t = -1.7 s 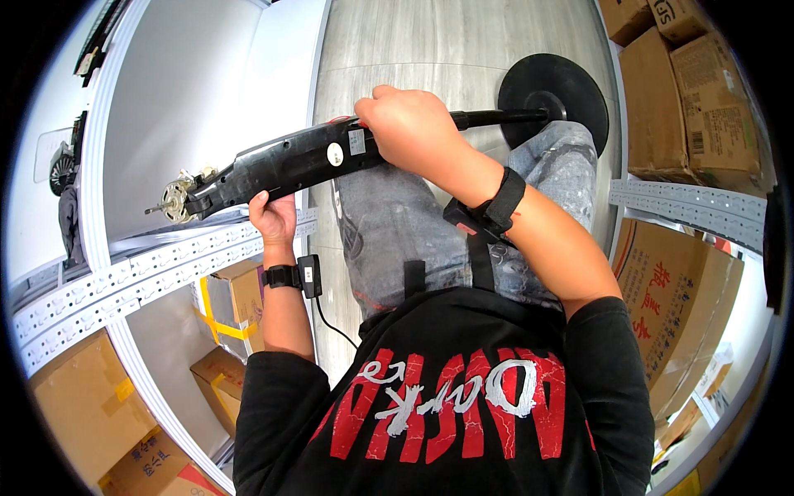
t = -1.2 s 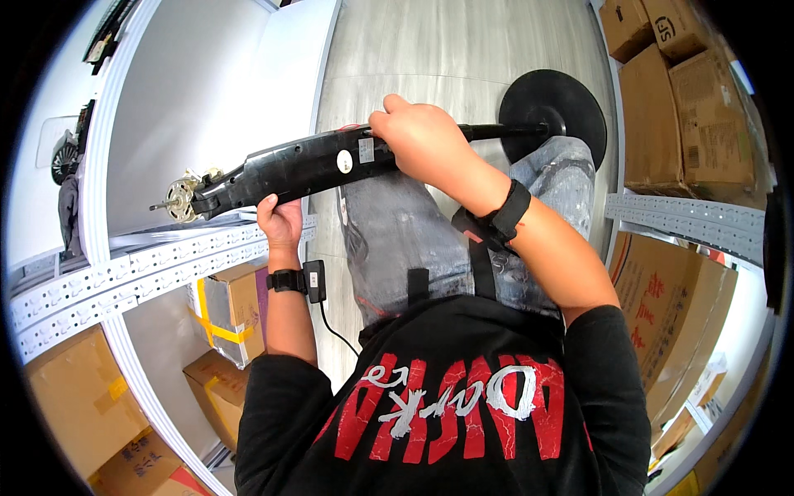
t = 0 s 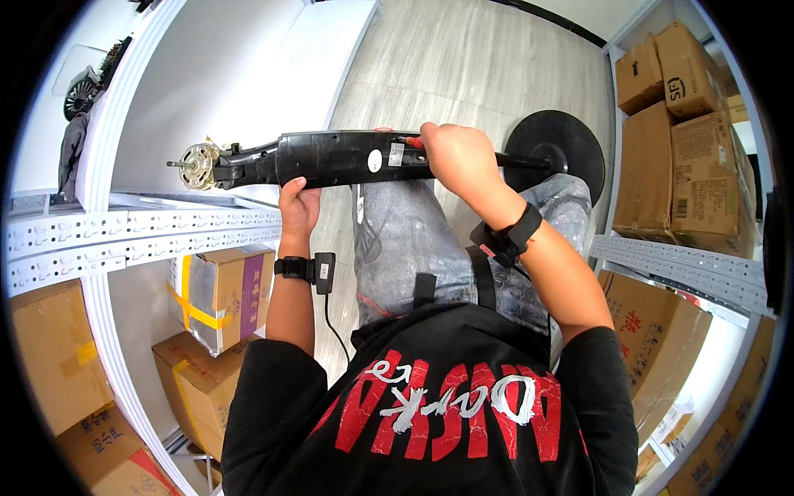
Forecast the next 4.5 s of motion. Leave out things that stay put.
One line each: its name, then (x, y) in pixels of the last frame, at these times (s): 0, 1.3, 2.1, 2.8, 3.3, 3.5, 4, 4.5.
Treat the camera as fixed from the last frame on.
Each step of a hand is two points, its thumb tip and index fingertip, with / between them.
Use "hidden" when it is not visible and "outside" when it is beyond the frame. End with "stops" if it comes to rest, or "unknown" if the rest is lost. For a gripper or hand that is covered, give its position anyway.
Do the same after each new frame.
right hand: (432, 149)/(435, 145) (430, 131)/(434, 121) (437, 151)/(433, 140) (436, 146)/(431, 142) (425, 154)/(436, 139) (442, 145)/(434, 140) (430, 149)/(427, 141) (437, 150)/(433, 138)

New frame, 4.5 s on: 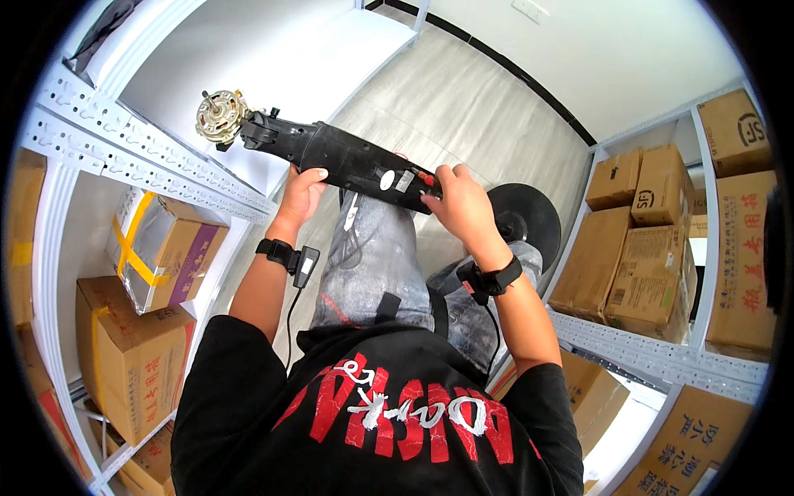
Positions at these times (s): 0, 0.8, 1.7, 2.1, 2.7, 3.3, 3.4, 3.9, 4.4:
black pedestal fan stand with exposed motor: (375, 170) (376, 170) (374, 168) (373, 169) (369, 168) (378, 167) (379, 166) (389, 150) (456, 100)
red and black screwdriver: (428, 179) (427, 179) (427, 177) (422, 174) (425, 174) (432, 177) (431, 176) (440, 166) (496, 146)
left hand: (321, 172)/(322, 144) (322, 171)/(322, 144) (322, 170)/(322, 142) (321, 171)/(321, 144) (318, 171)/(317, 142) (329, 171)/(329, 144) (331, 171)/(329, 142) (340, 145)/(345, 118) (441, 69)/(440, 41)
right hand: (440, 191)/(441, 179) (442, 187)/(442, 180) (441, 187)/(440, 181) (439, 189)/(431, 175) (434, 187)/(441, 183) (437, 187)/(449, 181) (438, 190)/(450, 181) (451, 180)/(457, 180) (500, 159)/(510, 157)

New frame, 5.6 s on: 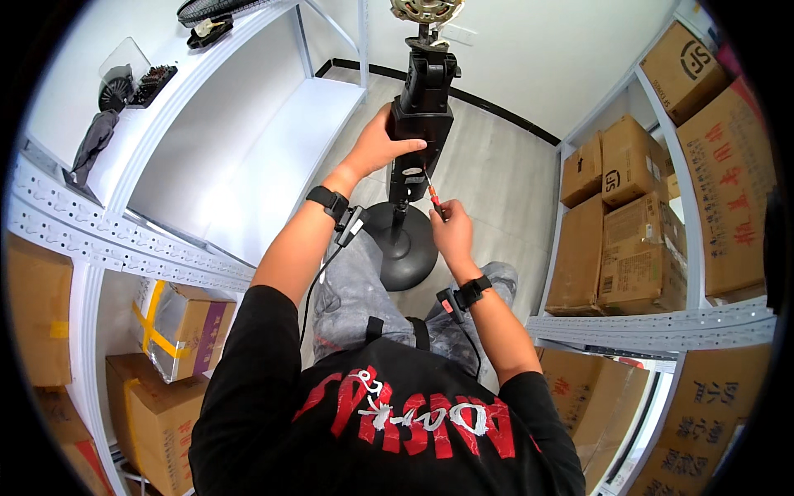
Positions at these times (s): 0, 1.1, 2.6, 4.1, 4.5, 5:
red and black screwdriver: (435, 200) (436, 210) (432, 195) (447, 241) (447, 242) (434, 241)
left hand: (425, 144)/(412, 107) (134, 84)/(133, 79) (125, 60)/(125, 64) (411, 197)/(419, 196) (410, 200)/(419, 201) (406, 205)/(415, 204)
right hand: (431, 211)/(442, 208) (445, 222)/(446, 218) (440, 207)/(441, 199) (452, 258)/(458, 248) (452, 256)/(458, 247) (438, 257)/(445, 248)

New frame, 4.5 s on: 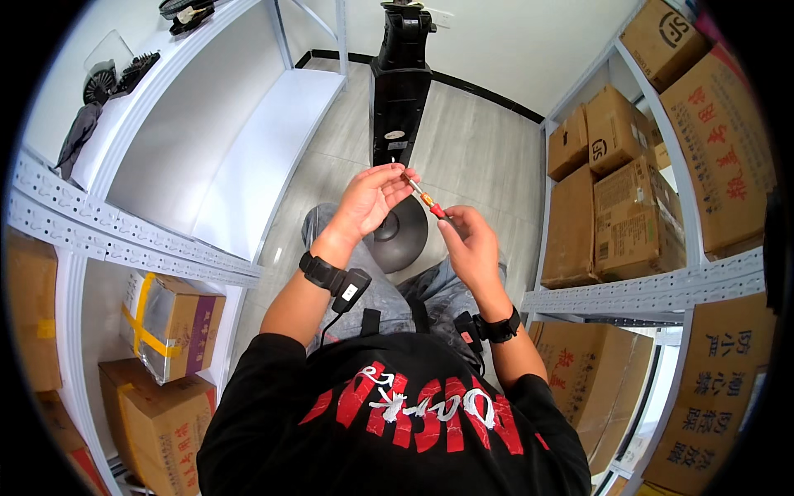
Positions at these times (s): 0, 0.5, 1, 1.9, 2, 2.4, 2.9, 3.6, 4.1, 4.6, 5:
black pedestal fan stand with exposed motor: (397, 122) (397, 122) (397, 122) (401, 121) (400, 120) (400, 121) (404, 120) (416, 121) stops
red and black screwdriver: (435, 208) (423, 210) (409, 194) (402, 189) (401, 189) (397, 179) (398, 178) (423, 188) stops
left hand: (395, 167)/(404, 167) (391, 175)/(400, 175) (358, 156)/(359, 145) (389, 165)/(382, 132) (389, 164)/(382, 132) (389, 164)/(384, 132) (395, 164)/(387, 133) (408, 172)/(397, 140) stops
right hand: (442, 222)/(448, 213) (427, 226)/(434, 217) (410, 209)/(414, 205) (402, 198)/(401, 201) (401, 197)/(400, 200) (392, 189)/(398, 186) (395, 186)/(396, 187) (419, 196)/(428, 203) stops

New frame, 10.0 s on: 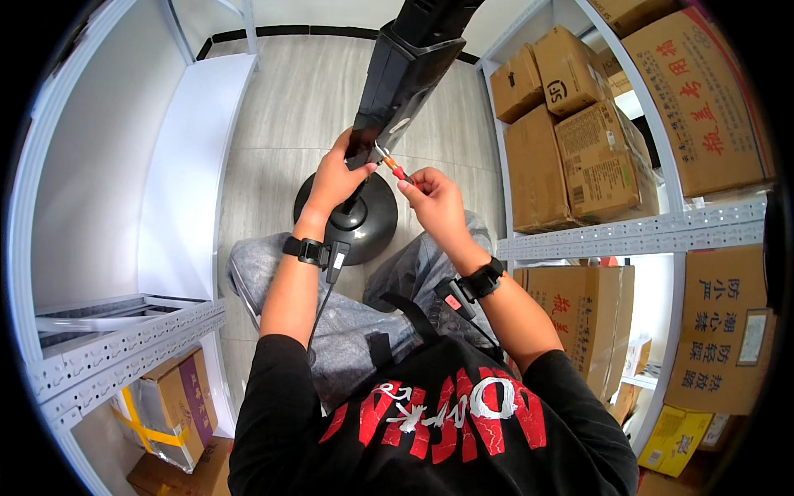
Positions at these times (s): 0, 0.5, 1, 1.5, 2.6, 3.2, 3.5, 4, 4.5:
red and black screwdriver: (398, 172) (399, 172) (395, 171) (384, 171) (430, 187) (448, 161) (443, 159) (434, 164) (458, 172)
left hand: (371, 165)/(364, 131) (365, 172)/(358, 140) (365, 173)/(358, 140) (364, 146)/(344, 98) unknown
right hand: (399, 184)/(406, 185) (399, 183)/(411, 179) (394, 181)/(392, 184) (386, 186)/(397, 182) (438, 200)/(436, 193) (455, 173)/(453, 165) (454, 170)/(452, 163) (446, 177)/(444, 169) (469, 191)/(462, 179)

